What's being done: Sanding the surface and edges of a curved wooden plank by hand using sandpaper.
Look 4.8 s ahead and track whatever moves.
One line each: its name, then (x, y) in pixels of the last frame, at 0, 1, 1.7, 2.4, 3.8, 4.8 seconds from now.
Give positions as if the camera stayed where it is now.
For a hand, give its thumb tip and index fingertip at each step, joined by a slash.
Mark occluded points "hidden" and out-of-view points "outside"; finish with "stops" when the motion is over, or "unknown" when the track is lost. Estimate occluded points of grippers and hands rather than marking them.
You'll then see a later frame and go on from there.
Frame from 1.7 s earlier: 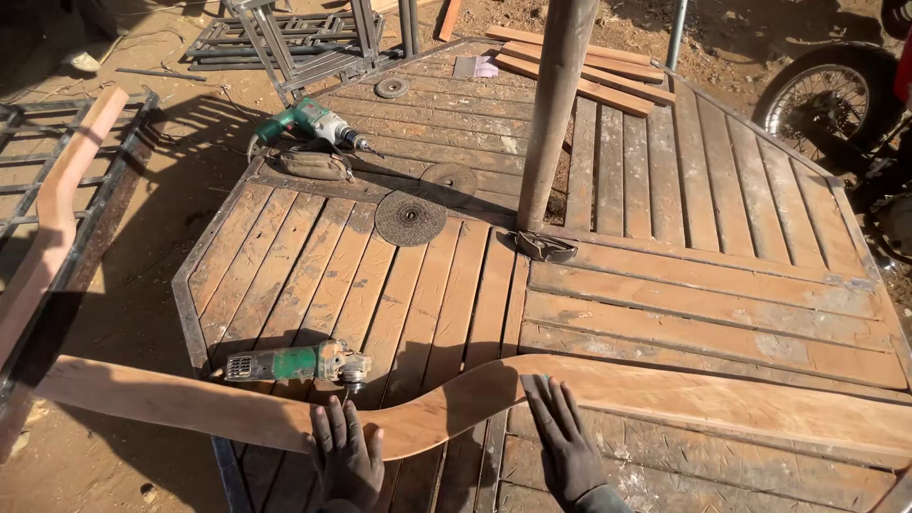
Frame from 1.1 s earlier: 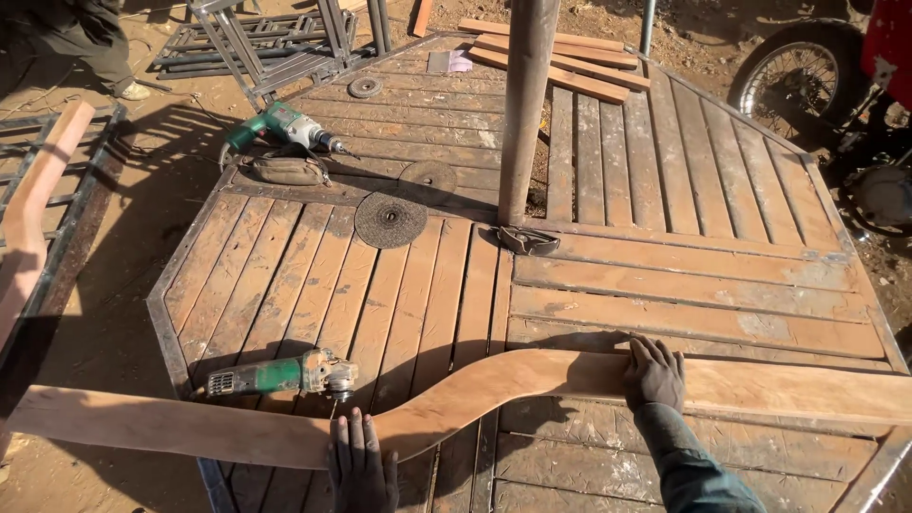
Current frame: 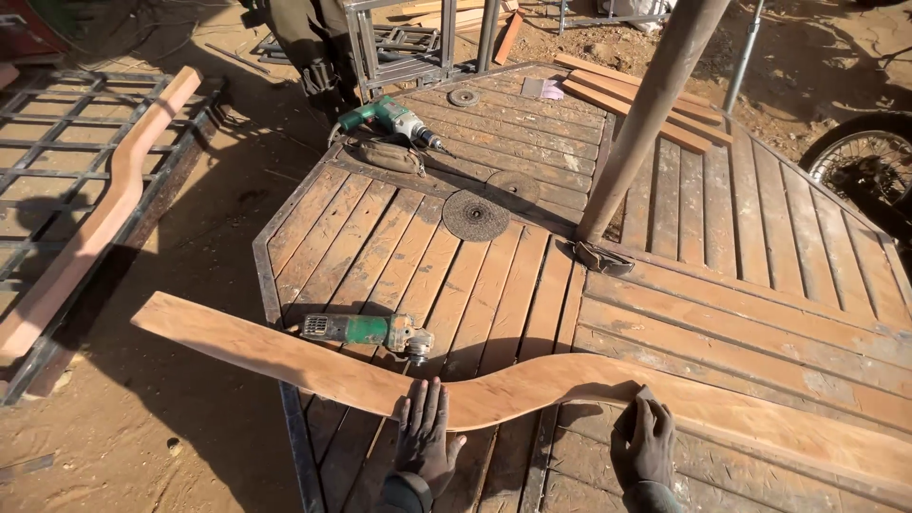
curved wooden plank: (516, 389) (503, 392) (476, 373) (395, 352) (236, 296) (274, 305)
small piece of sandpaper: (644, 395) (473, 392) (457, 396) hidden (175, 314) (138, 298)
left hand: (465, 438)/(446, 388) (256, 403)/(269, 368) (176, 350)/(198, 292) (172, 351)/(192, 297) (114, 283)/(153, 300) (132, 277)/(179, 305)
right hand: (622, 428)/(639, 397) (439, 432)/(454, 384) (436, 434)/(448, 388) (213, 426)/(234, 387) (154, 343)/(171, 323) (109, 343)/(116, 317)

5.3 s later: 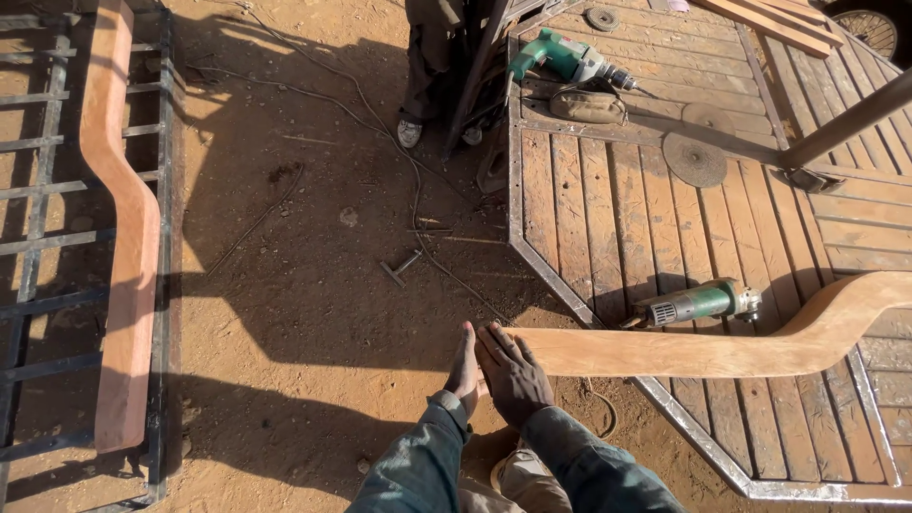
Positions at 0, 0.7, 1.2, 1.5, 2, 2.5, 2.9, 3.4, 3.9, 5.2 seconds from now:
curved wooden plank: (836, 319) (841, 319) (851, 326) (865, 322) outside (887, 256) (821, 223) (826, 202) (824, 206) (804, 228)
small piece of sandpaper: (487, 331) (493, 332) (545, 384) hidden hidden hidden (817, 231) (730, 223) (710, 203) (851, 214)
left hand: (464, 324)/(480, 331) (473, 325)/(497, 328) (503, 339)/(495, 336) (511, 323)/(501, 337) (533, 293)/(526, 320) (522, 191)/(503, 214) (497, 140)/(486, 156) (646, 208)/(638, 185) (637, 247)/(651, 212) (717, 218)/(693, 225)
right hand: (489, 369)/(473, 340) (493, 372)/(474, 334) (572, 448)/(543, 382) (687, 482)/(674, 421) (795, 435)/(779, 396) (838, 342)/(822, 308) (821, 261)/(818, 233) (702, 244)/(724, 222) (698, 235)/(705, 202) (834, 223)/(846, 215)

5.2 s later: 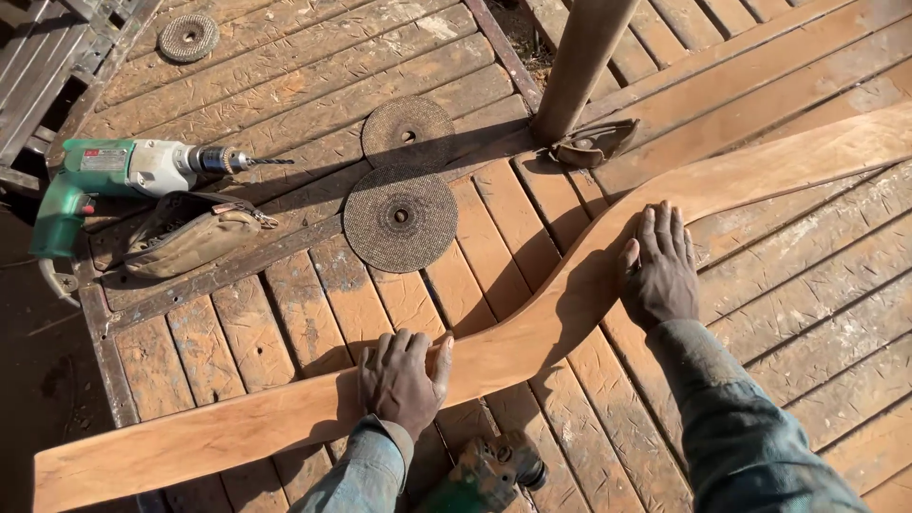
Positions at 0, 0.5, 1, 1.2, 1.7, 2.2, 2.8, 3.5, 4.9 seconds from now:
curved wooden plank: (587, 282) (592, 274) (583, 282) (599, 270) (594, 268) (586, 273) (502, 323) (377, 383) (367, 403)
small piece of sandpaper: (656, 211) (662, 203) (618, 220) (576, 257) (630, 209) (575, 259) (441, 339) (119, 445) (26, 492)
left hand: (449, 342)/(428, 357) (441, 336)/(421, 351) (444, 336)/(425, 349) (443, 340)/(428, 356) (442, 337)/(424, 349) (440, 334)/(425, 348) (243, 376)/(236, 355) outside/(63, 421) (26, 457)/(82, 407)
right hand: (633, 243)/(652, 207) (638, 242)/(653, 203) (601, 269)/(607, 225) (574, 308)/(564, 262) (627, 256)/(625, 212) (555, 306)/(557, 260) (446, 392)/(430, 345) (105, 508)/(77, 465) outside

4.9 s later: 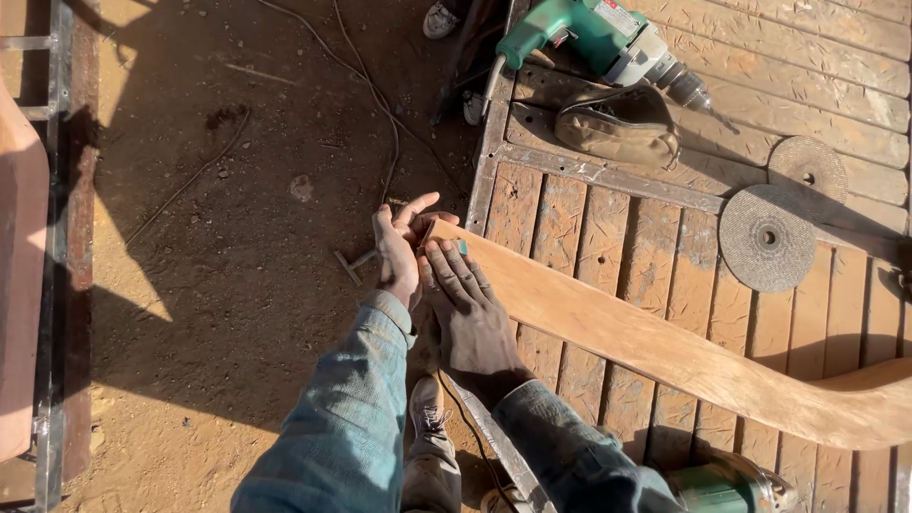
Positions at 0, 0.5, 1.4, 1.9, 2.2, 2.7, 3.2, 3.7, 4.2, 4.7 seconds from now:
curved wooden plank: (895, 402) outside outside outside outside outside outside outside (906, 389) (862, 380)
small piece of sandpaper: (453, 248) (626, 302) (744, 369) (818, 395) outside (862, 393) (830, 399) (841, 394) outside outside
left hand: (385, 206)/(438, 198) (401, 189)/(438, 209) (705, 360)/(683, 318) (718, 383)/(697, 325) (714, 384)/(716, 335) (720, 381)/(715, 333) (719, 383)/(713, 334) (748, 345)/(706, 314) (824, 355)/(783, 351) (806, 353)/(790, 364)
right hand: (425, 309)/(421, 260) (587, 350)/(602, 297) (692, 404)/(717, 360) (770, 431)/(792, 389) (897, 410)/outside (817, 418)/(833, 384) (783, 427)/(804, 394) (806, 435)/(822, 401) outside outside

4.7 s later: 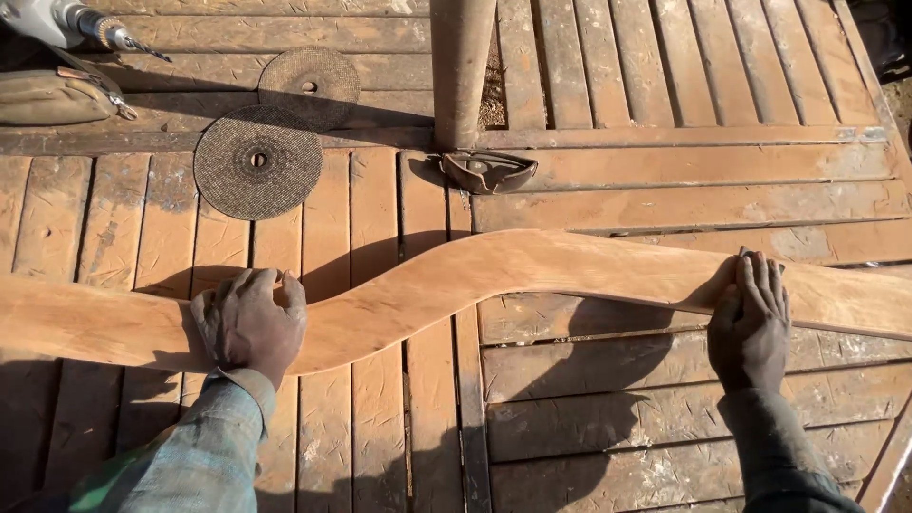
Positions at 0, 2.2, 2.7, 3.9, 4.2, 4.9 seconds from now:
curved wooden plank: (416, 292) (387, 294) (410, 303) (347, 316) (347, 308) (261, 279)
small piece of sandpaper: (752, 261) outside (773, 274) hidden hidden hidden
left hand: (284, 277)/(285, 296) (255, 284)/(272, 299) (283, 282)/(284, 308) (94, 365)/(110, 279) (27, 338)/(57, 256) outside/(48, 244)
right hand: (735, 294)/(745, 256) outside (755, 301)/(766, 267) (314, 384)/(311, 288) (304, 383)/(294, 289) (159, 370)/(182, 267)

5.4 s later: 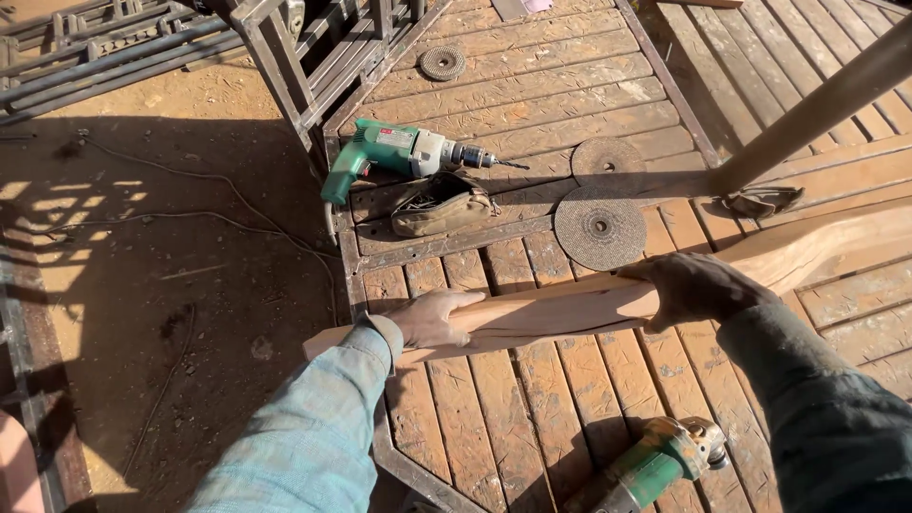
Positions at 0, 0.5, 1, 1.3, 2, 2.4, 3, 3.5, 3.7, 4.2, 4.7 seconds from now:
curved wooden plank: (741, 271) (705, 248) (694, 247) (660, 248) (526, 242) (544, 253) (558, 251) (560, 244) (577, 245) (590, 245) (585, 252)
small piece of sandpaper: hidden hidden hidden (501, 267) (422, 285) (326, 317) (309, 310) (353, 309) (421, 289) (471, 268) (367, 304)
left hand: (470, 338)/(482, 295) (409, 277)/(400, 309) (413, 278)/(406, 307) (412, 278)/(407, 305) (352, 293)/(347, 308) (338, 342)/(351, 333) (334, 341)/(360, 335) (324, 329)/(347, 333) (350, 350)/(352, 341) (350, 344)/(348, 333) (329, 334)/(344, 332)
right hand: (650, 332)/(620, 275) (638, 291)/(612, 225) (619, 300)/(572, 246) (520, 336)/(480, 277) (433, 340)/(399, 295) (333, 362)/(302, 332) (321, 356)/(288, 330) (373, 363)/(329, 322) (421, 352)/(395, 299) (475, 332)/(447, 277) (381, 357)/(346, 317)

